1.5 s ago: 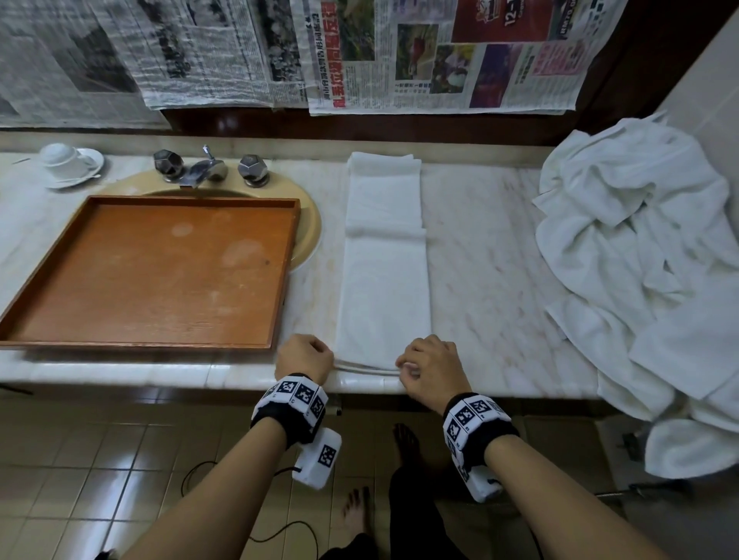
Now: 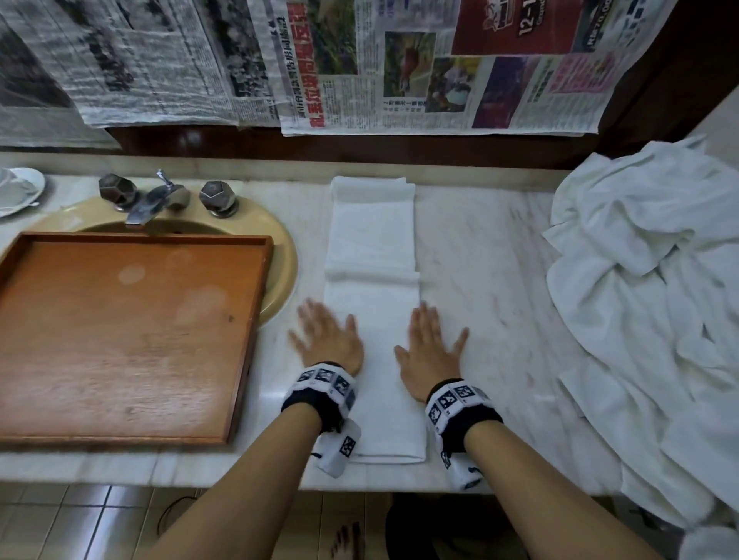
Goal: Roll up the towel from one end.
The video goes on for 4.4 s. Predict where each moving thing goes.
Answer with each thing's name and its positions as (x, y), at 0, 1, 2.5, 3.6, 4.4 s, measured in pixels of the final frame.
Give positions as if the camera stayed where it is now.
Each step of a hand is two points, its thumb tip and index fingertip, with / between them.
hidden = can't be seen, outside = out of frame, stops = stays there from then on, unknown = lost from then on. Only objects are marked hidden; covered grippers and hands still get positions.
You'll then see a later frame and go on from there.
left hand: (352, 318)/(325, 304) (358, 434)/(351, 389) (323, 434)/(323, 435) (332, 432)/(335, 419) (327, 420)/(334, 424)
right hand: (398, 346)/(415, 313) (384, 435)/(395, 390) (422, 431)/(421, 434) (413, 431)/(409, 425) (413, 422)/(409, 424)

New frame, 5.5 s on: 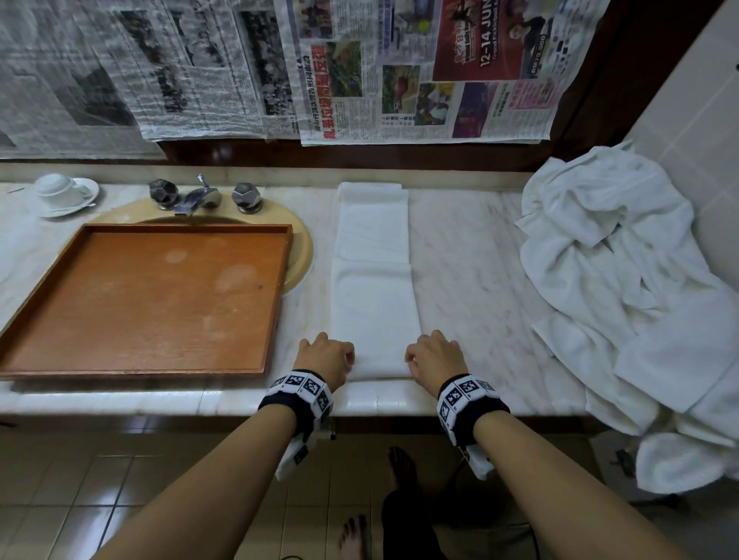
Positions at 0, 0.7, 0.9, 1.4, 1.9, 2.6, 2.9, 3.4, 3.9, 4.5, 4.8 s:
left hand: (346, 360)/(352, 358) (355, 368)/(354, 359) (352, 366)/(357, 356) (355, 364)/(359, 365) (355, 370)/(355, 362) (356, 357)/(362, 358) (353, 393)/(359, 377) (363, 385)/(370, 374) (362, 359)/(371, 355) stops
right hand: (414, 355)/(407, 357) (408, 367)/(401, 360) (412, 366)/(407, 363) (399, 368)/(399, 365) (412, 368)/(396, 356) (398, 364)/(390, 359) (398, 392)/(392, 375) (396, 363)/(393, 364) (396, 357)/(384, 350) (397, 368)/(382, 353) (401, 364)/(383, 346)

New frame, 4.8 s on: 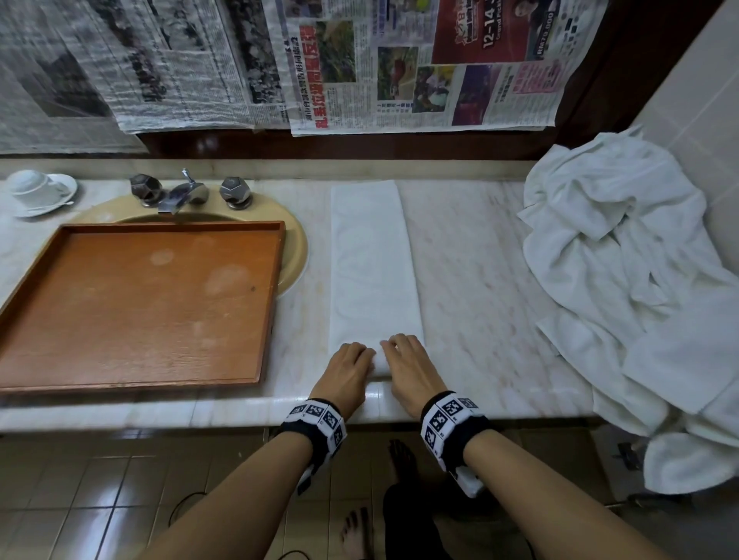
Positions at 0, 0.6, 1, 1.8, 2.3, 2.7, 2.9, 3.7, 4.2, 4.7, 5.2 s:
white towel (folded, then rolled): (374, 282) (372, 286) (373, 289) (373, 290) (374, 293) (373, 296) (373, 293) (382, 302) (385, 302) (387, 306) (389, 307)
left hand: (363, 370)/(371, 361) (358, 370)/(374, 358) (362, 385)/(377, 360) (359, 354)/(376, 342) (358, 358)/(374, 342) (356, 385)/(373, 353) (361, 355)/(376, 336) (362, 370)/(379, 347) (367, 345)/(380, 329) (374, 351)/(388, 337) (372, 346)/(384, 341)
right hand: (403, 368)/(383, 349) (395, 388)/(386, 364) (396, 363)/(379, 347) (400, 364)/(386, 340) (397, 368)/(385, 345) (396, 353)/(380, 334) (396, 365)/(385, 348) (398, 365)/(386, 345) (406, 356)/(391, 332) (406, 364)/(396, 338) (403, 370)/(399, 337)

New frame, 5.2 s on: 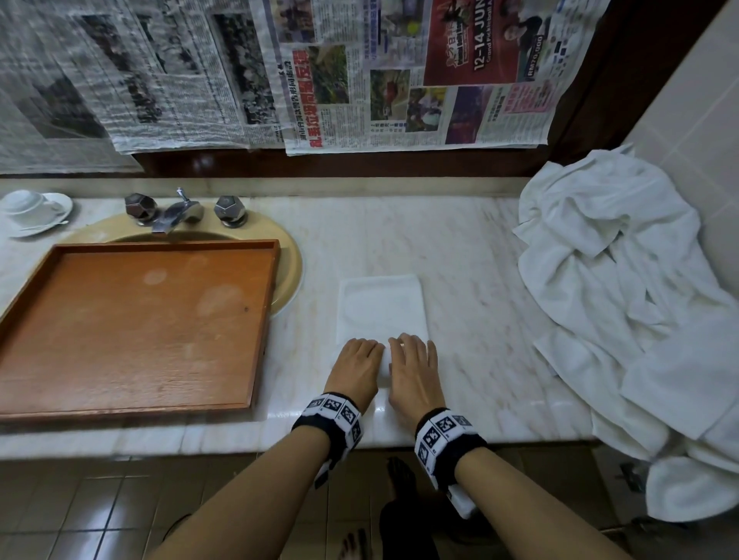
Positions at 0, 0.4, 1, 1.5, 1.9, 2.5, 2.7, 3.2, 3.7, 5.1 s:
white towel (folded, then rolled): (383, 327) (383, 324) (384, 311) (382, 300) (382, 293) (384, 289) (384, 287) (363, 287) (237, 300) (233, 335)
left hand: (366, 368)/(378, 362) (362, 389)/(379, 348) (371, 342)/(381, 317) (371, 343)/(375, 296) (372, 325)/(372, 293) (381, 314)/(369, 273) (381, 311)/(368, 272) (355, 310)/(348, 281) (256, 320)/(233, 307) (135, 386)/(151, 411)
right hand: (398, 392)/(394, 357) (401, 356)/(387, 333) (406, 358)/(394, 329) (393, 311)/(387, 296) (404, 335)/(391, 289) (393, 315)/(391, 271) (385, 309)/(391, 272) (368, 312)/(371, 281) (293, 340)/(314, 302) (302, 375)/(325, 342)

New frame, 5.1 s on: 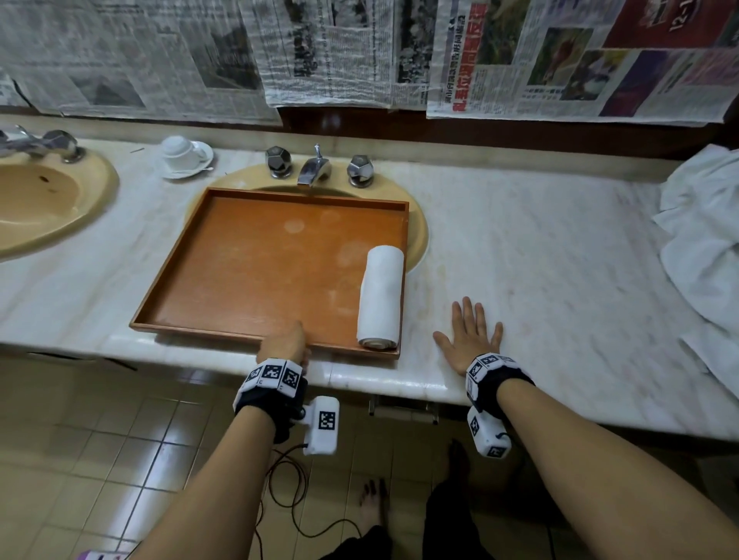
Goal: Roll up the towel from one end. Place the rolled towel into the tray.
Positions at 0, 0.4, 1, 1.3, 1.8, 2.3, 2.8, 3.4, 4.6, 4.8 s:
orange-brown wooden tray: (286, 269) (288, 268) (289, 261) (311, 261) stops
left hand: (298, 320)/(306, 345) (313, 334)/(319, 346) (314, 315)/(319, 338) (412, 258)/(415, 278) outside outside outside outside unknown
right hand: (437, 334)/(457, 307) (436, 334)/(456, 306) (436, 338)/(455, 307) (491, 279)/(496, 268) outside outside outside unknown

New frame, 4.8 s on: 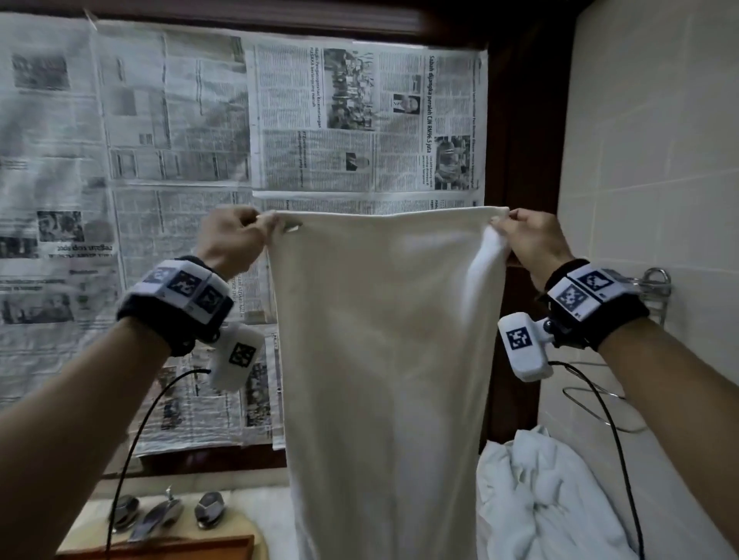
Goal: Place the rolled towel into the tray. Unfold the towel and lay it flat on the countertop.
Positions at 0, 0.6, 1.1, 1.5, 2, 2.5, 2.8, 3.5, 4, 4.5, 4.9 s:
white hand towel: (387, 381) (391, 416) outside outside outside outside outside outside outside outside outside
left hand: (272, 207)/(271, 230) (314, 264)/(316, 274) (328, 493)/(330, 504) outside outside outside outside outside outside outside outside
right hand: (494, 216)/(490, 222) (462, 275)/(462, 278) (420, 497)/(421, 488) outside outside outside outside outside outside outside outside/(429, 556)

